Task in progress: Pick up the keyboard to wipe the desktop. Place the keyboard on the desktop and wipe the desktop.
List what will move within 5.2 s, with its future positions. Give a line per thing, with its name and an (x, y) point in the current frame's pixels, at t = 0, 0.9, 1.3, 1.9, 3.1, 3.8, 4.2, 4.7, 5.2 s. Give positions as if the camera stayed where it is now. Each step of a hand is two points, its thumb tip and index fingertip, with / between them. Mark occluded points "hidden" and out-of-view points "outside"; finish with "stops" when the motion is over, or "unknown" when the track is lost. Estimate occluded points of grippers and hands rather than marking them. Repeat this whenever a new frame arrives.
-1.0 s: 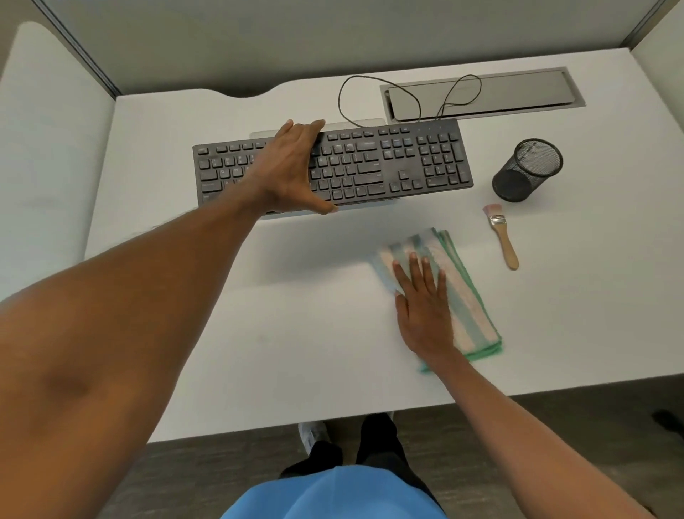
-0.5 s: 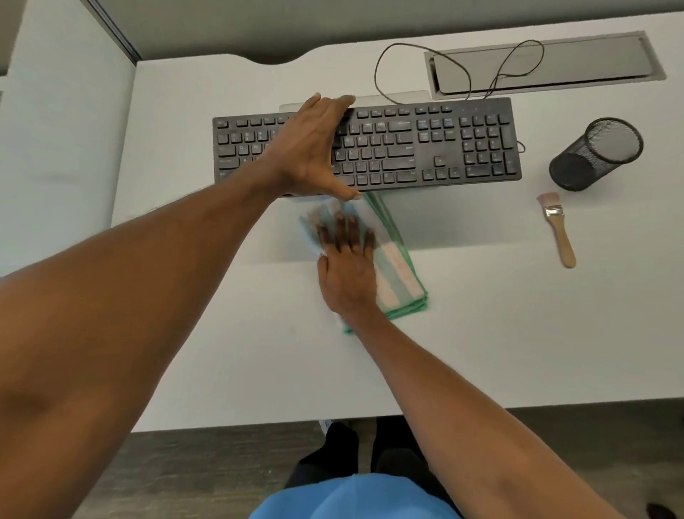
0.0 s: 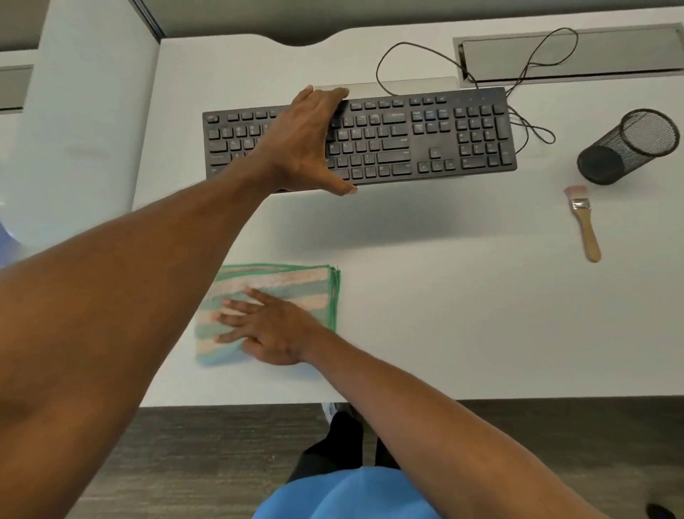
black keyboard: (360, 140) (380, 167) (398, 167) (390, 181) (391, 174) (393, 232) (391, 246) (388, 246) (386, 249)
green and white striped cloth: (267, 312) (538, 365) (406, 373) (345, 374) (422, 308) (577, 354) (581, 356) (580, 359) (593, 364)
left hand: (356, 190)/(340, 98) (375, 216)/(358, 123) (389, 222)/(371, 127) (385, 232)/(372, 137) (397, 216)/(379, 137) (396, 270)/(385, 198) (397, 282)/(383, 210) (394, 286)/(382, 209) (413, 285)/(401, 218)
right hand: (244, 338)/(222, 334) (494, 345)/(514, 310) (352, 359)/(380, 322) (317, 366)/(320, 324) (382, 307)/(381, 269) (528, 341)/(535, 302) (533, 341)/(540, 302) (541, 342)/(542, 303) (534, 346)/(546, 306)

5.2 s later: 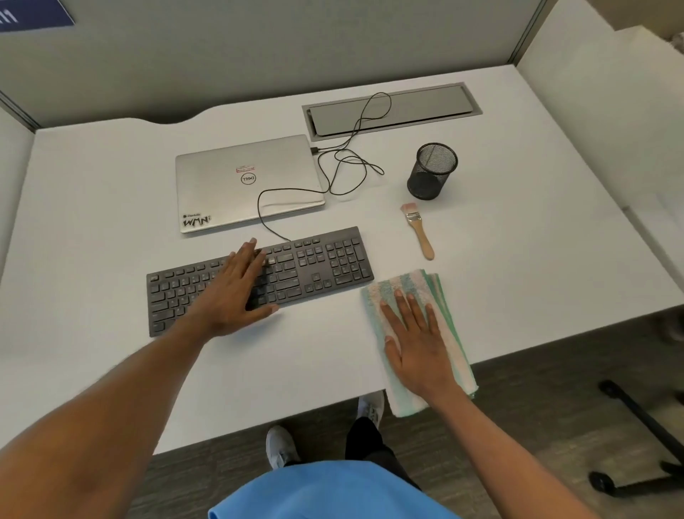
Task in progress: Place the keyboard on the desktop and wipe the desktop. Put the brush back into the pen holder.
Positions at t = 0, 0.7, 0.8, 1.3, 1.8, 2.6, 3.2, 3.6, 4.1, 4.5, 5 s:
green and white striped cloth: (419, 339) (551, 292) (565, 278) (588, 238) (594, 232) (586, 204) stops
small wooden-handled brush: (418, 230) (418, 230) (418, 230) (418, 230) (418, 230) (419, 225) (420, 229) (440, 214) (473, 115) (451, 126) (438, 156)
left hand: (279, 306)/(263, 251) (426, 322)/(434, 290) (430, 319)/(434, 288) (424, 308)/(424, 278) (421, 298)/(413, 269) (416, 277)/(403, 249) stops
right hand: (391, 338)/(391, 301) (487, 308)/(491, 277) (494, 296)/(499, 266) (508, 262)/(507, 234) (516, 257)/(514, 231) (419, 242)/(428, 229) (442, 244)/(438, 245) (456, 215)/(454, 208) (492, 111)/(490, 99) (468, 110)/(455, 103) (445, 132)/(433, 138)

